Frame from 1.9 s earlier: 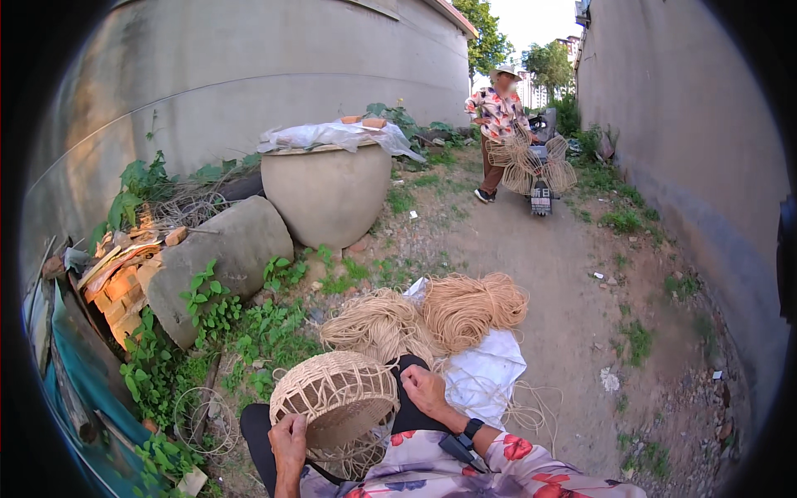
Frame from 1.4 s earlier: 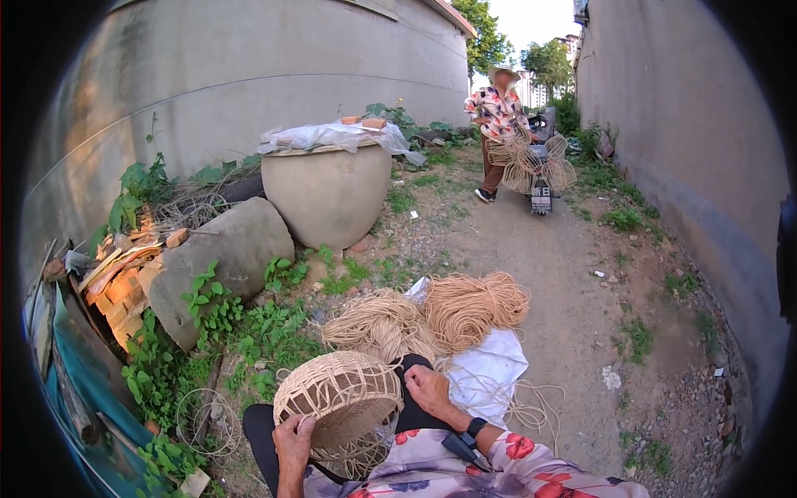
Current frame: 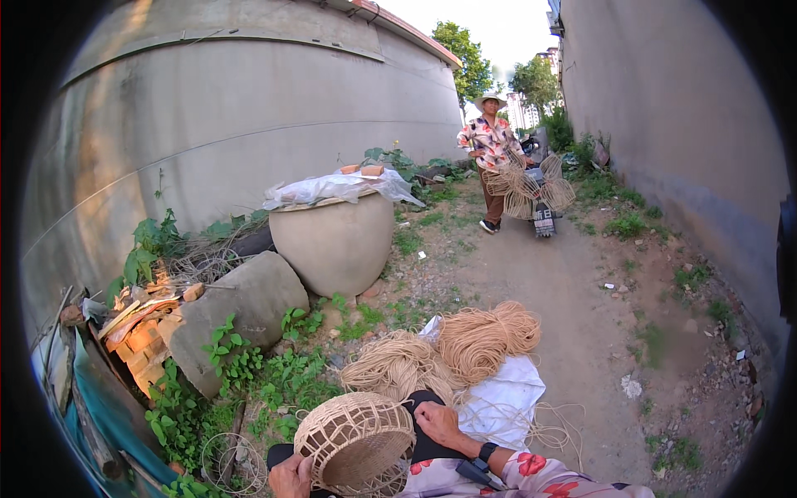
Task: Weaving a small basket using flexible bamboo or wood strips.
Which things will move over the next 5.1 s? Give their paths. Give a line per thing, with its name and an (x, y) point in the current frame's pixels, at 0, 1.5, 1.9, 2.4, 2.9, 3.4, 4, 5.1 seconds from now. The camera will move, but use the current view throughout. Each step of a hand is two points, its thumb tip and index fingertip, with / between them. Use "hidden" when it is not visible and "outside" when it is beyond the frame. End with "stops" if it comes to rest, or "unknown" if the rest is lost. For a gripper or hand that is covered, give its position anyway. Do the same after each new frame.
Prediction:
small woven basket: (355, 442) (351, 435) (339, 437) (342, 436) (342, 436) (348, 433) (355, 434) (356, 434)
thin tan weaving strand: (303, 463) (290, 449) (325, 434) (330, 433) (327, 459) (282, 465) (317, 457) (280, 460)
left hand: (308, 460)/(303, 456) (292, 452)/(289, 448) (327, 439)/(324, 437) (329, 435)/(325, 432) (321, 442)/(315, 443) (268, 467)/(260, 465) (314, 449)/(311, 449) (336, 428)/(339, 421)
right hand: (419, 415)/(419, 414) (430, 408)/(430, 402) (343, 424)/(336, 417) (343, 426)/(342, 424) (353, 435)/(347, 434) (403, 391)/(395, 386) (408, 416)/(408, 413) (408, 417)/(408, 412)

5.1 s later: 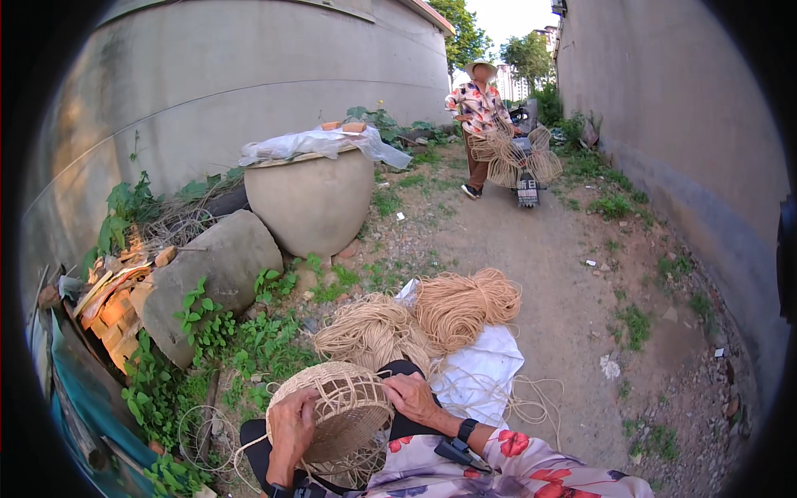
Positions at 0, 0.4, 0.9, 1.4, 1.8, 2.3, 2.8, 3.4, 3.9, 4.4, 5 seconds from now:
small woven basket: (331, 411) (335, 410) (334, 411) (333, 411) (333, 411) (329, 417) (331, 408) (309, 418) (303, 434) (326, 413) (319, 412)
thin tan weaving strand: (253, 443) (265, 440) (251, 448) (244, 448) (250, 441) (258, 426) (239, 429) (246, 409) (254, 452) (259, 483) (287, 475)
left hand: (309, 405)/(313, 398) (300, 408)/(296, 392) (313, 405)/(303, 403) (285, 411)/(276, 412) (316, 403)/(303, 404) (261, 424)/(251, 421) (305, 403)/(299, 403) (233, 417)/(230, 417) (277, 427)/(274, 422) outside (290, 426)/(285, 423)
right hand: (386, 391)/(386, 386) (390, 389)/(390, 379) (390, 390)/(389, 383) (393, 391)/(390, 377) (392, 390)/(389, 381) (393, 394)/(389, 384) (395, 387)/(390, 379) (316, 385)/(312, 377) (259, 425)/(257, 417) (366, 361)/(362, 356) (327, 396)/(324, 392)

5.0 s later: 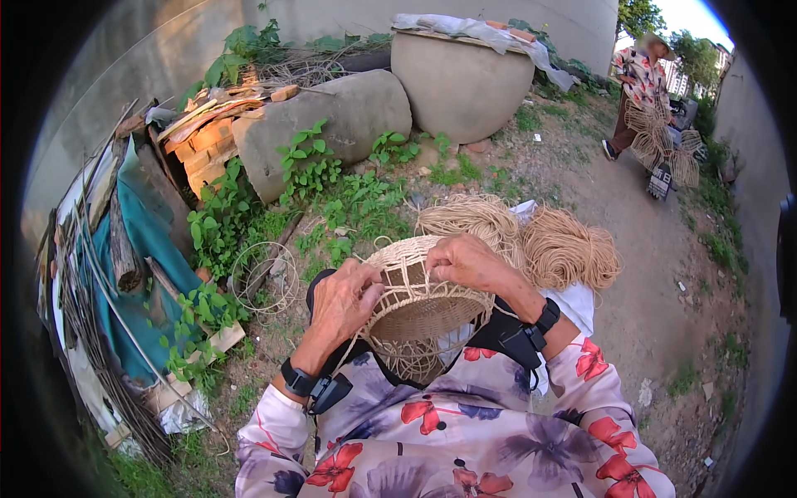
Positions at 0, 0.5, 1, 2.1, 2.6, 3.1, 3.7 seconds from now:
thin tan weaving strand: (350, 345) (360, 298) (282, 331) (322, 328) (316, 331) (316, 327) hidden
left hand: (381, 293)/(377, 288) (349, 299)/(344, 304) (202, 369)/(201, 375) (393, 312)/(398, 301) (387, 309)/(390, 300) stops
right hand: (437, 275)/(434, 270) (425, 276)/(428, 272) (434, 248)/(436, 246) (422, 294)/(413, 287) (423, 309)/(424, 297) (423, 303)/(420, 296) (460, 268)/(453, 280)

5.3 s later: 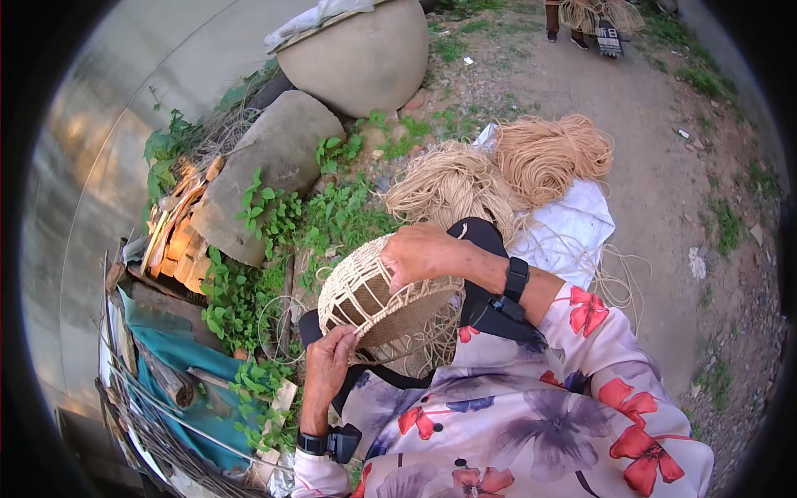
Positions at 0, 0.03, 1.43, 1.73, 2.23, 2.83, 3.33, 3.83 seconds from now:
left hand: (349, 336)/(352, 332) (349, 336)/(352, 332) (340, 345)/(341, 349) (340, 326)/(338, 330) (367, 304)/(360, 308) (373, 256)/(374, 251) (386, 271)/(384, 252) (393, 284)/(393, 256)
right hand: (396, 294)/(406, 268) (395, 294)/(405, 267) (378, 324)/(372, 317) (383, 307)/(378, 296) (415, 304)/(411, 294) (411, 293)/(408, 284) (408, 307)/(408, 293) (404, 318)/(393, 287)

